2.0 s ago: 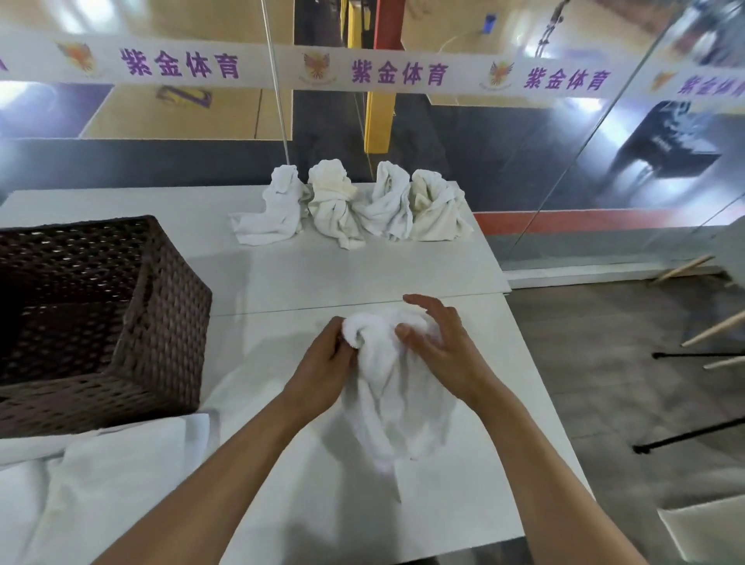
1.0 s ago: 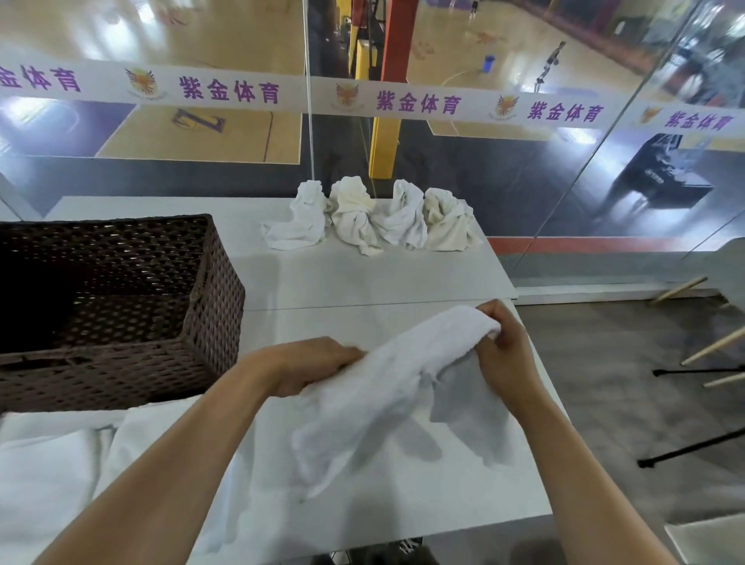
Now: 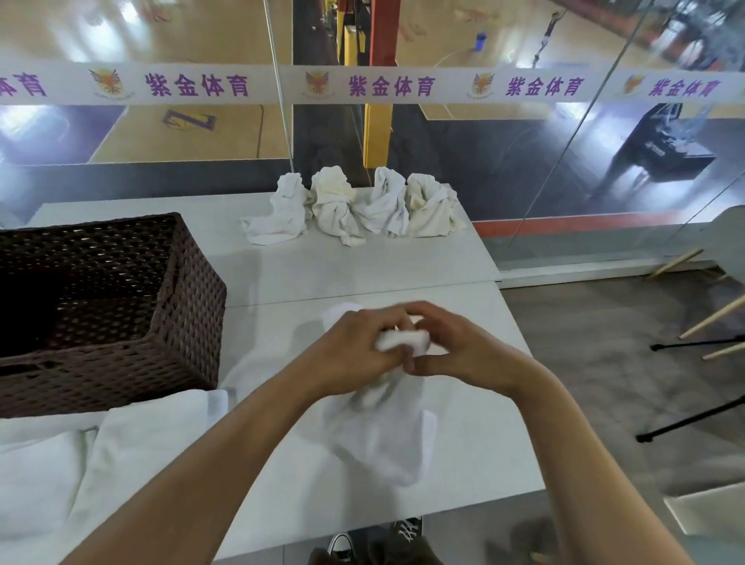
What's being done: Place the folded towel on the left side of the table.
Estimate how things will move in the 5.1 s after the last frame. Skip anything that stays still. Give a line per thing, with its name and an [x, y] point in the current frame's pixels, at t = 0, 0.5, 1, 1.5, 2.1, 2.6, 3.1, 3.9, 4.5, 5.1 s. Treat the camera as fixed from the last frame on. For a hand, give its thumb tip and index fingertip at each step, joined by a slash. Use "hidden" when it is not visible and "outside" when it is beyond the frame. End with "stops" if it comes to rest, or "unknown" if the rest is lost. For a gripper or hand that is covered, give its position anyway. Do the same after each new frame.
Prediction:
small white towel with grey stains: [382, 402] [384, 382] [397, 349] [410, 235] [385, 362] [384, 380] [392, 378] [418, 388] [436, 377] [346, 375]
left hand: [413, 351]/[412, 347] [344, 348]/[324, 342] [283, 355]/[283, 348] [244, 229]/[257, 225] [261, 430]/[282, 428] [319, 437]/[316, 429] [508, 474]/[509, 459] [554, 486]/[551, 479] [509, 408]/[507, 423] [307, 410]/[318, 428]
right hand: [401, 363]/[390, 318] [434, 355]/[461, 350] [488, 291]/[484, 287] [559, 215]/[551, 216] [514, 430]/[498, 419] [503, 474]/[494, 464] [540, 387]/[535, 380] [546, 359]/[548, 361] [505, 296]/[508, 296] [338, 278]/[341, 277]

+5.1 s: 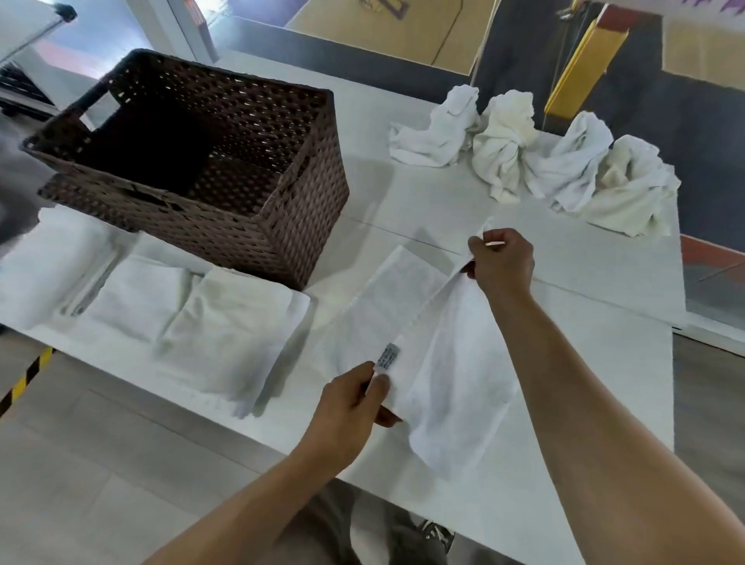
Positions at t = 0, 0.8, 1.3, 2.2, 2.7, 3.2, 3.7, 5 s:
small white towel with grey stains: [431, 355] [418, 342] [430, 357] [416, 428] [433, 395] [430, 382] [424, 392] [438, 459]
left hand: [372, 372]/[376, 394] [323, 351]/[313, 350] [338, 366]/[323, 357] [308, 423]/[306, 400] [366, 344]/[350, 347] [389, 373]/[394, 357] [377, 433]/[399, 399] [396, 487]/[397, 492]
right hand: [472, 238]/[477, 239] [440, 438]/[452, 441] [468, 465]/[476, 485] [521, 526]/[513, 511] [542, 392]/[539, 399] [508, 381]/[514, 352] [491, 447]/[506, 433] [500, 530]/[484, 507]

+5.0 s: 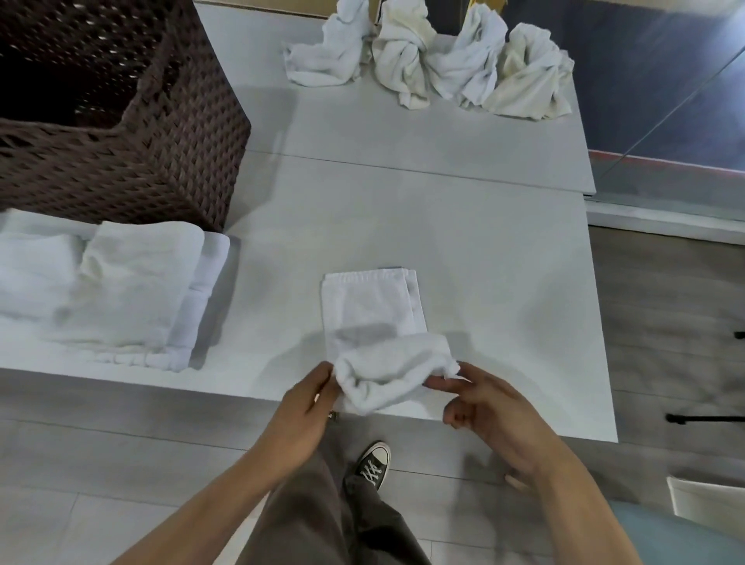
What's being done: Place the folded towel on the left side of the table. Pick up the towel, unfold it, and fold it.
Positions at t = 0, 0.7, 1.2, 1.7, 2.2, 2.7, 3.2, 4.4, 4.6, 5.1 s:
small white towel with grey stains: [382, 344] [369, 314] [372, 318] [387, 353] [312, 340] [85, 345] outside [13, 276] stops
left hand: [343, 375]/[348, 385] [346, 288]/[334, 297] [346, 297]/[340, 280] [355, 350]/[343, 346] [245, 352]/[245, 341] outside outside outside outside [11, 224]/[29, 186]
right hand: [451, 389]/[434, 375] [401, 278]/[407, 285] [418, 295]/[434, 302] [418, 349]/[428, 350] [342, 325]/[355, 312] [106, 327]/[138, 310] outside/[22, 247] outside outside [95, 236]/[127, 191]

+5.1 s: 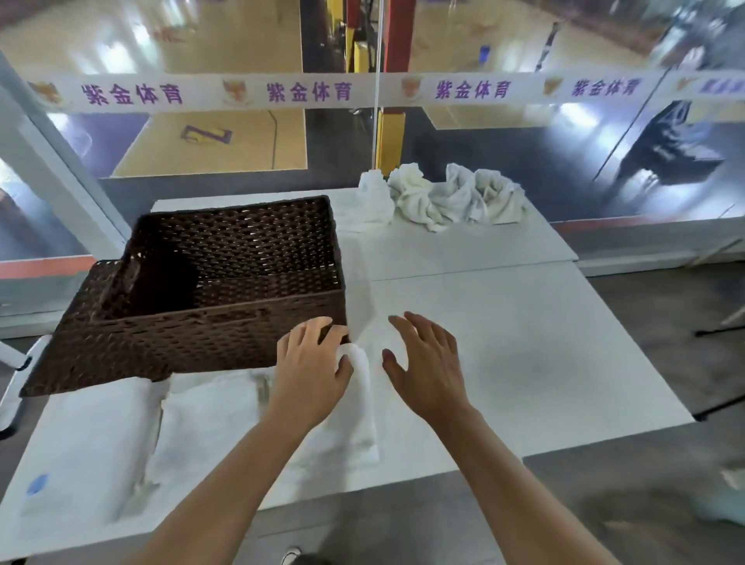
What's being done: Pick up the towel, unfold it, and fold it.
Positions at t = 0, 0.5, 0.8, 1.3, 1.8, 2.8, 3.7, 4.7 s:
larger white towel: [367, 204] [367, 204] [367, 204] [367, 204] [367, 204] [423, 299] [448, 333] [482, 320]
left hand: [342, 357]/[343, 331] [441, 326]/[439, 307] [447, 295]/[445, 279] [434, 272]/[429, 263] [417, 271]/[412, 262] [423, 340]/[413, 314] [440, 310]/[435, 307] [463, 245]/[471, 246]
right hand: [389, 352]/[396, 320] [492, 324]/[496, 298] [492, 292]/[494, 270] [454, 263]/[448, 248] [389, 225]/[381, 206] [441, 340]/[426, 319] [487, 310]/[486, 304] [604, 293]/[594, 285]

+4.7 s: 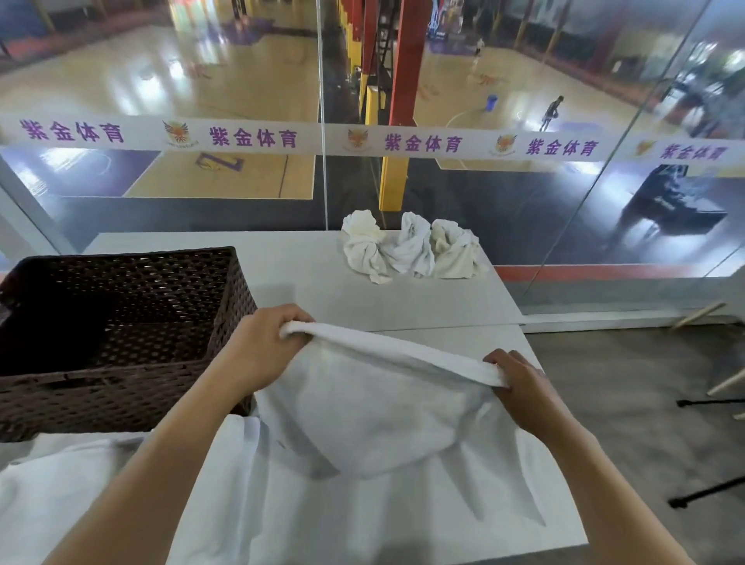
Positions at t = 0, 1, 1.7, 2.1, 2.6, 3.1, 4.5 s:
larger white towel: [384, 396] [418, 371] [439, 294] [434, 385] [421, 407] [430, 427] [400, 429]
left hand: [310, 327]/[317, 331] [307, 292]/[316, 290] [299, 281]/[315, 274] [300, 443]/[307, 433] [528, 556]/[533, 508] [564, 559]/[554, 561] [338, 436]/[354, 440]
right hand: [503, 383]/[492, 373] [618, 342]/[609, 338] [620, 293]/[615, 282] [580, 459]/[568, 444] [551, 543]/[543, 533] [590, 519]/[587, 530] [475, 316]/[466, 312]

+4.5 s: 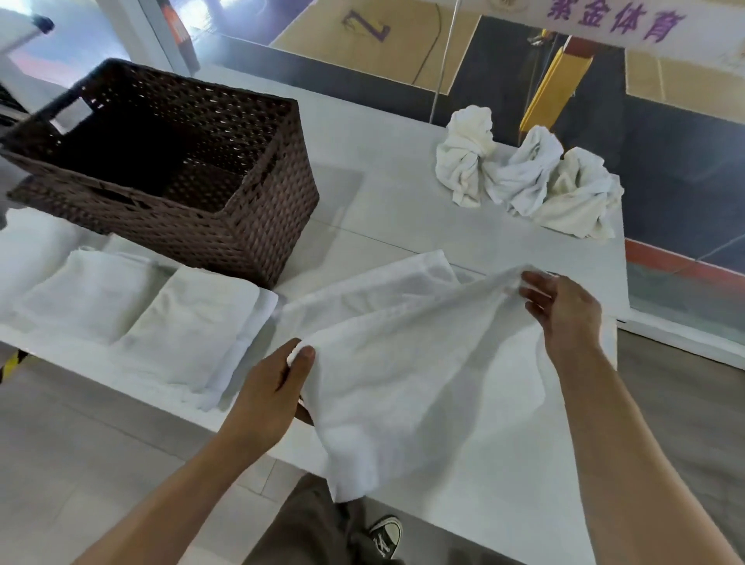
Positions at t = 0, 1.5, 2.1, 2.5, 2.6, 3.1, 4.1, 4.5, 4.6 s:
larger white towel: [407, 367] [394, 355] [409, 380] [409, 398] [407, 408] [412, 388] [412, 347] [413, 351] [412, 354]
left hand: [308, 350]/[326, 361] [305, 384]/[312, 355] [303, 421]/[287, 406] [303, 436]/[291, 421] [299, 442]/[289, 420] [308, 373]/[304, 376] [389, 347]/[399, 328] [379, 349]/[398, 323] [375, 351]/[395, 325]
right hand: [551, 286]/[541, 277] [423, 431]/[424, 405] [461, 499]/[470, 496] [483, 505]/[481, 499] [486, 512]/[482, 513] [511, 431]/[513, 437] [454, 350]/[454, 329] [473, 362]/[477, 338] [472, 369]/[477, 344]

